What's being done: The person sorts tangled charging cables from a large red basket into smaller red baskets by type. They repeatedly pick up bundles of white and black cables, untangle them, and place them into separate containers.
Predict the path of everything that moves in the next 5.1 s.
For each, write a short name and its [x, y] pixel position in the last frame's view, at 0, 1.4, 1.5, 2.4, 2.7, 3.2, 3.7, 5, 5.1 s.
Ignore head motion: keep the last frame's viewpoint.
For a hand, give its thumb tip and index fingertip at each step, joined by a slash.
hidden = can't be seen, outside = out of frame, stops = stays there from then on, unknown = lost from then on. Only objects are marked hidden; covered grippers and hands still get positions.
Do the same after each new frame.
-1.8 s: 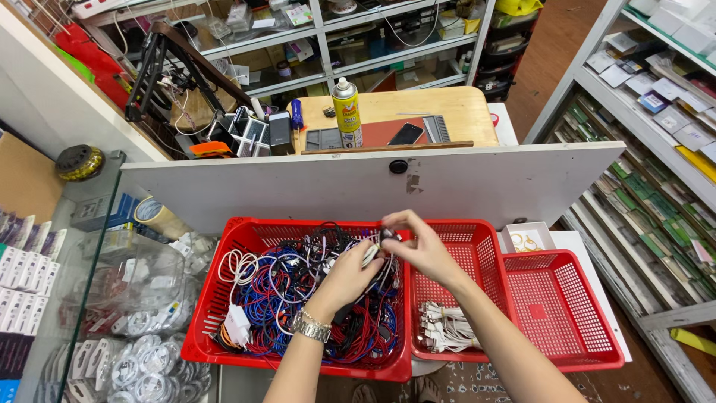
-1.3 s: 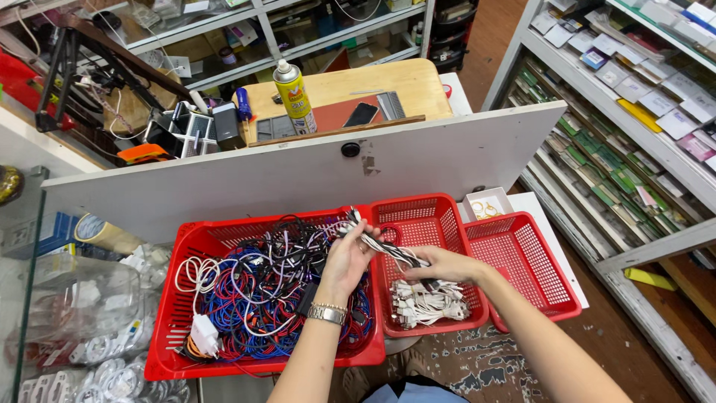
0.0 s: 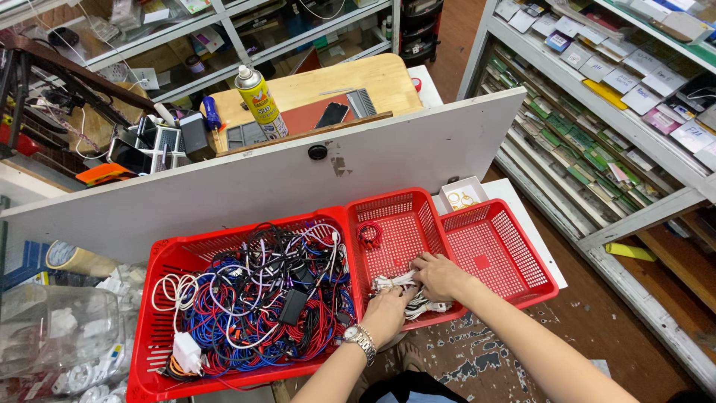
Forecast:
bundle of short white and black cables: [412, 294] [226, 383] stops
bunch of short black cables with silver plugs: hidden [265, 263] [261, 265] [238, 253] [225, 272] [231, 283] [209, 291] [202, 310] [207, 311]
left hand: [398, 306]/[412, 293] [246, 283]/[244, 279] [245, 287]/[235, 274] [189, 299]/[205, 303] [144, 297]/[154, 303] [147, 313]/[146, 307] [206, 285]/[232, 287] [190, 301]/[207, 295] [195, 305]/[210, 299]
right hand: [424, 290]/[415, 277] [296, 249]/[298, 245] [284, 258]/[279, 250] [282, 216]/[291, 227] [288, 252]/[283, 257] [294, 263]/[288, 269] [234, 252]/[234, 251] [276, 235]/[288, 234] [263, 230]/[275, 228]

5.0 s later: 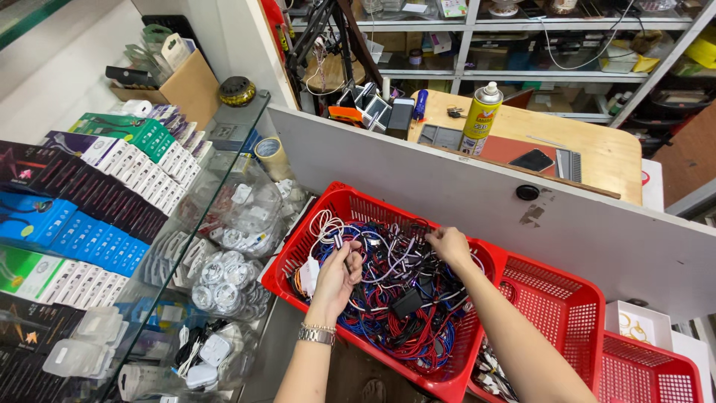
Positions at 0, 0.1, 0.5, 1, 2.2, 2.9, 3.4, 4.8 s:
bunch of short black cables with silver plugs: [348, 257] [347, 260] [374, 250] [366, 250] [360, 259] [333, 266] [350, 245] [390, 255]
left hand: [344, 245]/[357, 249] [342, 249]/[354, 253] [360, 230]/[379, 225] [343, 227]/[359, 225] [338, 226]/[344, 226] [325, 237]/[335, 242] [342, 228]/[353, 234] [394, 231]/[400, 242]
right hand: [423, 235]/[431, 242] [419, 226]/[426, 229] [397, 236]/[402, 244] [463, 258]/[448, 254] [389, 289]/[382, 289] [392, 229]/[394, 227] [369, 221]/[367, 218] [393, 219]/[381, 212]

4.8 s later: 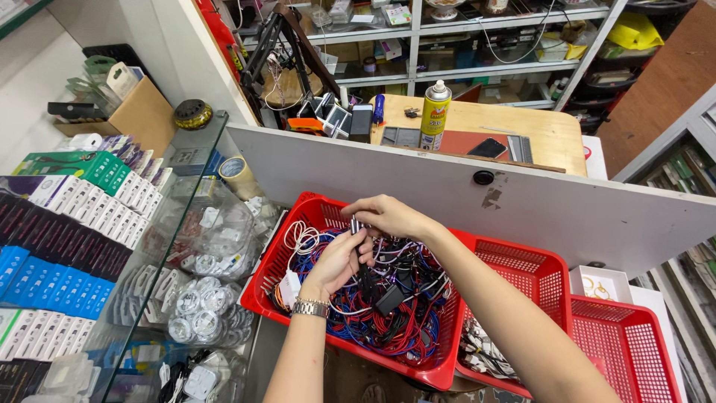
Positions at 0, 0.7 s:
bunch of short black cables with silver plugs: [360, 253] [331, 250]
left hand: [361, 230]/[368, 239] [293, 223]/[305, 227]
right hand: [358, 218]/[346, 213] [357, 260]/[356, 275]

